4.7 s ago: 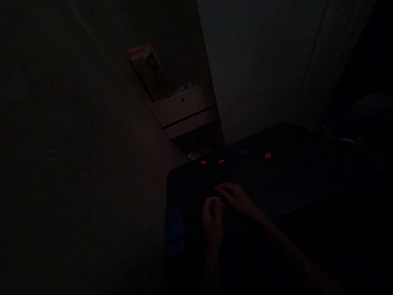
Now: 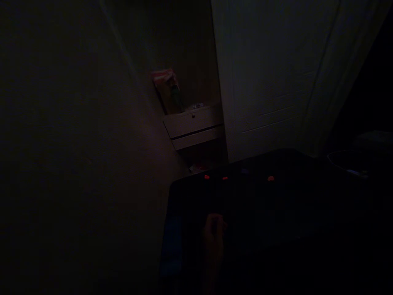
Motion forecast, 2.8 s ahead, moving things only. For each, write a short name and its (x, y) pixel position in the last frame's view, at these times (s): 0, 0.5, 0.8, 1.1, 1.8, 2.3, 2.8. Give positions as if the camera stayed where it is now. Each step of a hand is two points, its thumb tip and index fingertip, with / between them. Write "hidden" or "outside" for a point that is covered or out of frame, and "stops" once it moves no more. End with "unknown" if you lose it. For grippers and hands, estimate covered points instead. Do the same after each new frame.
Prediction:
white remote control: hidden hidden hidden outside outside (362, 221) (355, 224)

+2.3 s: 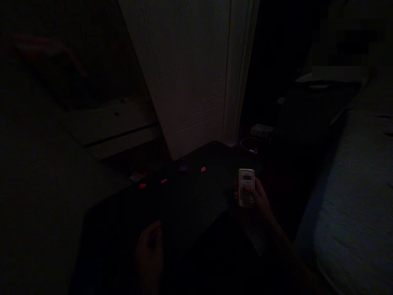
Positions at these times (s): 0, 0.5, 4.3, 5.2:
small red clay piece: (159, 232) hidden (155, 233) (148, 229)
left hand: (159, 230)/(159, 226) (158, 230)/(159, 225) (147, 232)/(159, 226) (145, 229)/(148, 226)
right hand: (243, 184)/(246, 177) (240, 185)/(243, 180) (186, 204)/(184, 197) (153, 234)/(145, 230)

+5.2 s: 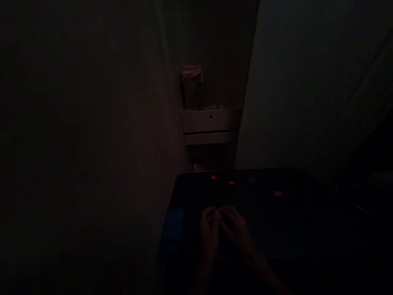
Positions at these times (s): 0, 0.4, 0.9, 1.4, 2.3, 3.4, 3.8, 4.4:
left hand: (217, 210)/(216, 210) (221, 212)/(223, 213) (221, 211)/(223, 214) (222, 211)/(221, 212) (222, 210)/(223, 215) (223, 214)/(222, 215) stops

